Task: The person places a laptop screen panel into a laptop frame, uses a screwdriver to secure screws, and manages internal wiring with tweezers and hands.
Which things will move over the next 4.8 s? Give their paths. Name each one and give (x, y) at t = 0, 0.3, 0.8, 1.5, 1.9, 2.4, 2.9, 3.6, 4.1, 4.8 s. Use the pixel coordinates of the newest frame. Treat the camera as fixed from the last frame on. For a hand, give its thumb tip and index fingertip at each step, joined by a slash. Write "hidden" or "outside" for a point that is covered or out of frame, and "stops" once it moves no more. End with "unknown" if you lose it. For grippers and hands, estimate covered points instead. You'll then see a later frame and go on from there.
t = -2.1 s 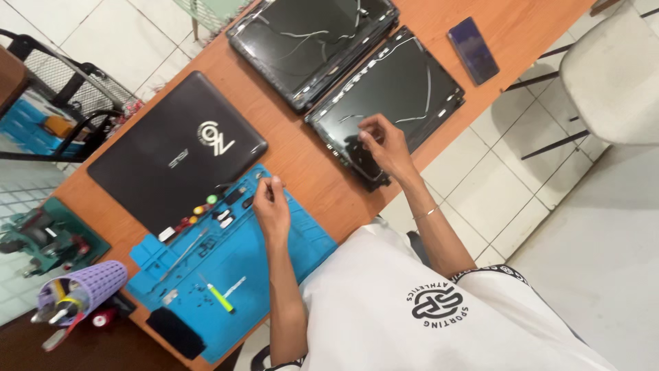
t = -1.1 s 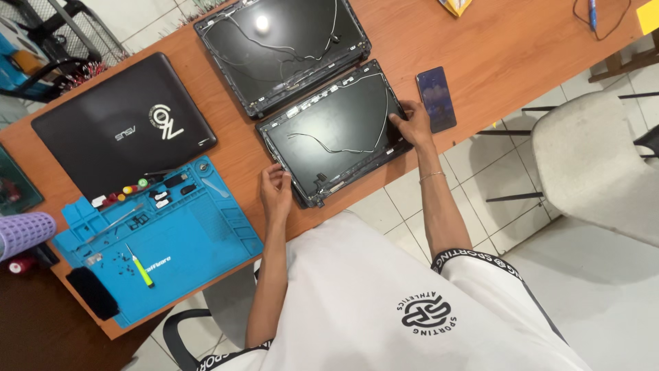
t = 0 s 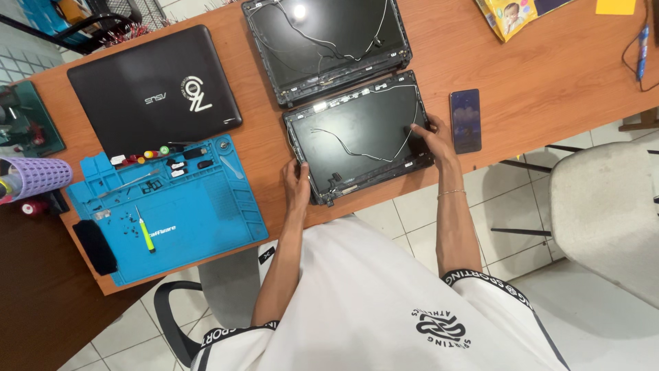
black laptop screen panel with white wires: (359, 136) (354, 139) (348, 139) (348, 141) (350, 143) (351, 146) (311, 155) (243, 186) (229, 191) (223, 191)
left hand: (305, 160)/(301, 154) (299, 159)/(296, 155) (293, 169)/(287, 164) (290, 169)/(287, 165) (290, 170)/(287, 166) (288, 169)/(287, 167) (242, 183)/(241, 176) (177, 203)/(178, 199) (167, 208)/(164, 204) (158, 215)/(155, 211)
right hand: (408, 124)/(422, 111) (405, 127)/(417, 112) (410, 128)/(414, 112) (419, 126)/(417, 114) (418, 127)/(417, 113) (418, 125)/(416, 114) (374, 136)/(369, 129) (278, 179)/(286, 163) (257, 188)/(262, 170) (252, 181)/(254, 168)

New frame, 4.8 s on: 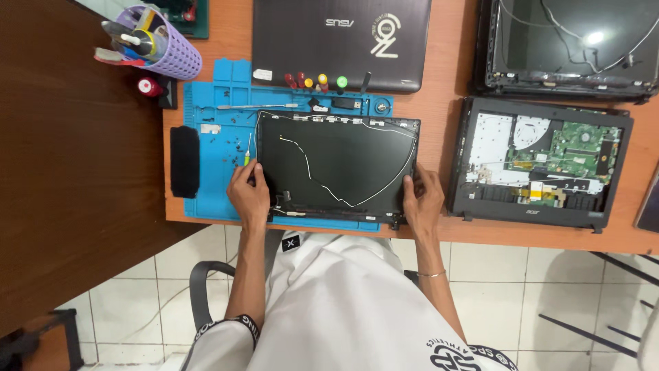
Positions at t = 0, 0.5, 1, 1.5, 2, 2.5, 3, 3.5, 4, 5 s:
black laptop screen panel with white wires: (337, 168) (337, 171) (346, 156) (334, 167) (342, 172) stops
left hand: (257, 166)/(254, 159) (246, 169)/(245, 165) (234, 165)/(231, 164) (243, 178)/(244, 173) (279, 157)/(279, 143) (257, 136)/(251, 119) (254, 123)/(252, 120) (272, 120)/(271, 111) (286, 120)/(284, 117) (286, 120)/(284, 115)
right hand: (406, 176)/(416, 160) (410, 174)/(421, 158) (417, 163)/(429, 146) (394, 156)/(397, 132) (367, 142)/(362, 120) (319, 140)/(310, 124) (302, 127)/(301, 121) (304, 118)/(307, 116) (315, 113)/(311, 108) (316, 127)/(302, 119)

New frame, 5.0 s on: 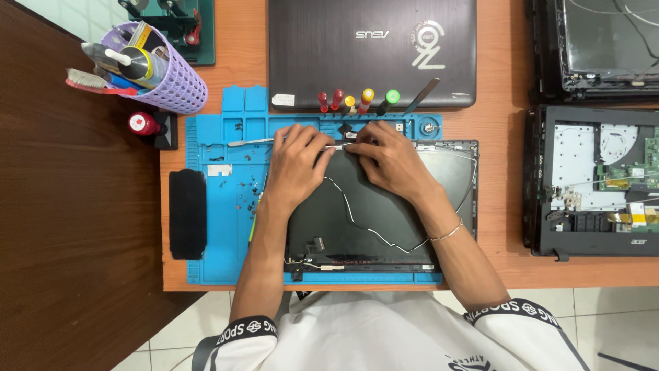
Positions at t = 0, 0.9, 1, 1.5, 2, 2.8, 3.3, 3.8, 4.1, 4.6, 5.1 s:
left hand: (332, 150)/(330, 145) (317, 148)/(315, 147) (319, 148)/(316, 147) (318, 147)/(317, 144) (316, 150)/(317, 147) (321, 146)/(320, 141) (308, 148)/(305, 145) (313, 144)/(311, 142) (314, 143)/(315, 140) (307, 143)/(310, 142) (305, 143)/(311, 141)
right hand: (363, 159)/(349, 149) (360, 159)/(343, 148) (361, 161)/(339, 148) (363, 159)/(343, 149) (361, 160)/(340, 152) (358, 163)/(334, 153) (359, 167)/(334, 153) (358, 169)/(330, 146) (356, 166)/(329, 144) stops

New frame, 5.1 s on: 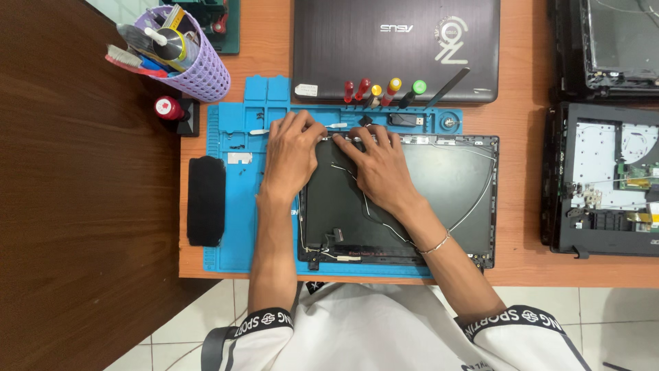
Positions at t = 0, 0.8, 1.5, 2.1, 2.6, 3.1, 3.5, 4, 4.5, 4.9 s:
left hand: (317, 136)/(323, 135) (317, 136)/(319, 135) (302, 132)/(308, 131) (295, 134)/(302, 134) (290, 138)/(301, 133) (293, 136)/(303, 131) (291, 139)/(302, 136) (295, 136)/(300, 130) (299, 142)/(300, 138) (296, 142)/(301, 140)
right hand: (363, 164)/(337, 135) (362, 162)/(335, 138) (357, 161)/(328, 136) (355, 163)/(323, 135) (355, 162)/(322, 139) (352, 161)/(320, 138) (353, 162)/(320, 138) (346, 162)/(313, 136) stops

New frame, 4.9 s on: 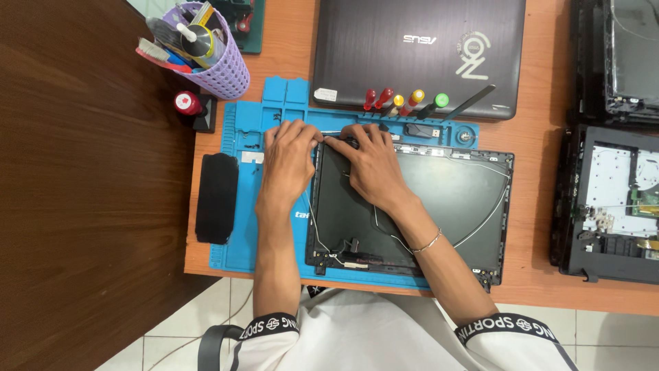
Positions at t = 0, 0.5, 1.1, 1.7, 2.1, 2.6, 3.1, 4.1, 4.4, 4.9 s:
left hand: (314, 139)/(319, 138) (311, 150)/(317, 148) (307, 165)/(320, 149) (309, 162)/(314, 153) (306, 172)/(311, 162) (310, 183)/(317, 166) (308, 184)/(318, 168) (312, 176)/(314, 165) (312, 175)/(311, 171) (311, 188)/(318, 169)
right hand: (361, 164)/(328, 138) (360, 167)/(330, 140) (358, 163)/(326, 138) (358, 165)/(325, 143) (357, 167)/(323, 147) (357, 171)/(323, 153) stops

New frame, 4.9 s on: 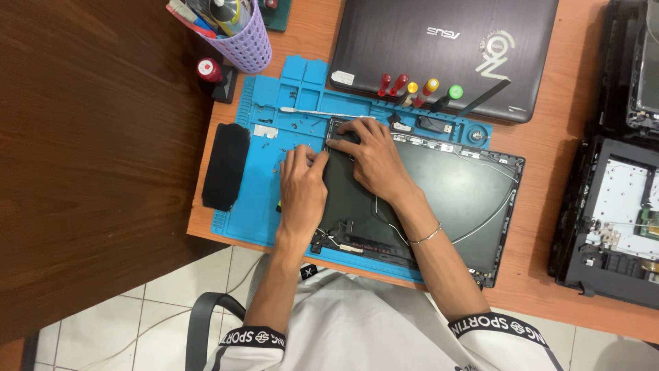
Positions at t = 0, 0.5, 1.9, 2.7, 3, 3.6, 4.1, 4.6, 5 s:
left hand: (317, 171)/(326, 153) (318, 171)/(325, 153) (313, 178)/(318, 162) (317, 189)/(321, 174) (318, 192)/(323, 177) (319, 182)/(319, 171) (318, 178)/(313, 173) (318, 177)/(316, 175) (318, 188)/(321, 174)
right hand: (362, 161)/(331, 142) (361, 161)/(330, 144) (361, 168)/(330, 155) (359, 174)/(328, 164) (358, 176)/(328, 165) (356, 175)/(330, 168) stops

